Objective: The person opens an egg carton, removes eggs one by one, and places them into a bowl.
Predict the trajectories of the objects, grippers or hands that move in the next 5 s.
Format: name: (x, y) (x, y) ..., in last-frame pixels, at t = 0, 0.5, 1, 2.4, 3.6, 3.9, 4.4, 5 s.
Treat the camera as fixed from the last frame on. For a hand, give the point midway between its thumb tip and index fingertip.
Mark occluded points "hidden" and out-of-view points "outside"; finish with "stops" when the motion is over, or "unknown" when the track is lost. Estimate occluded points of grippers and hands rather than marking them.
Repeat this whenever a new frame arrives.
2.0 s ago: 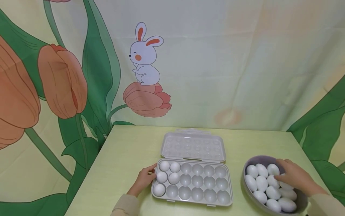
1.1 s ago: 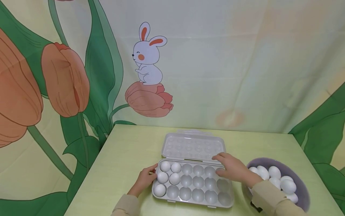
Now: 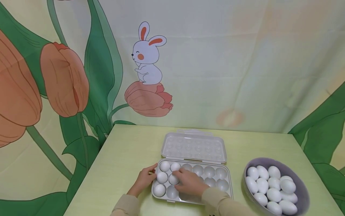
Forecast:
white egg: (174, 179) (173, 179) (175, 179) (254, 168) (266, 174) stops
right hand: (170, 172) (169, 171) (171, 170) (238, 160) (250, 166) (251, 166) (250, 165) (237, 151)

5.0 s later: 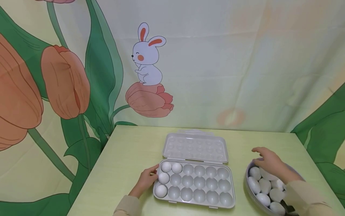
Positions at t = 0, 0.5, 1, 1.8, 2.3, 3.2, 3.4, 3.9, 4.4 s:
white egg: (177, 168) (177, 168) (177, 168) (176, 168) (178, 167) (217, 160) (234, 162) (256, 174) (263, 185)
right hand: (239, 150) (199, 154) (177, 160) (172, 161) (173, 161) (205, 155) (220, 156) (240, 168) (248, 178)

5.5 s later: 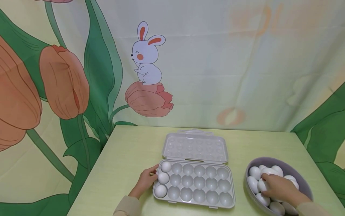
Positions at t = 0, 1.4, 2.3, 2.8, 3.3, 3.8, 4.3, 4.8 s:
white egg: (161, 191) (161, 191) (160, 190) (160, 191) (161, 190) (166, 185) (194, 170) (235, 166)
right hand: (248, 180) (176, 176) (157, 182) (157, 181) (158, 182) (164, 177) (188, 163) (222, 160)

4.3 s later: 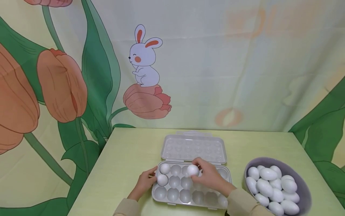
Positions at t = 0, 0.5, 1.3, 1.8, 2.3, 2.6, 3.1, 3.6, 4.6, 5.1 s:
white egg: (193, 171) (233, 167) (278, 189) (283, 198) (281, 198) (281, 199) (284, 202) stops
right hand: (186, 165) (220, 161) (262, 179) (266, 187) (265, 189) (263, 190) (259, 182) (231, 165) (168, 172) (159, 173)

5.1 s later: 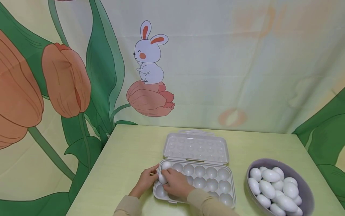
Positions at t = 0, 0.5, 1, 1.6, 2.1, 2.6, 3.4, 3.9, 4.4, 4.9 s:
white egg: (163, 178) (162, 178) (163, 176) (187, 166) (230, 157) (253, 163) (253, 169) (253, 171) (253, 172) (256, 174)
right hand: (161, 171) (160, 170) (160, 169) (181, 160) (217, 151) (239, 157) (241, 163) (240, 164) (239, 166) (236, 156)

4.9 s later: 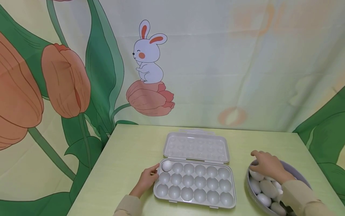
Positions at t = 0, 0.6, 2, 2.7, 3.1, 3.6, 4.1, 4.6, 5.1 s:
white egg: (167, 166) (167, 166) (166, 166) (166, 166) (168, 166) (182, 161) (216, 158) (261, 157) (285, 164)
right hand: (237, 155) (194, 150) (163, 159) (164, 159) (166, 159) (176, 155) (205, 152) (243, 149) (266, 156)

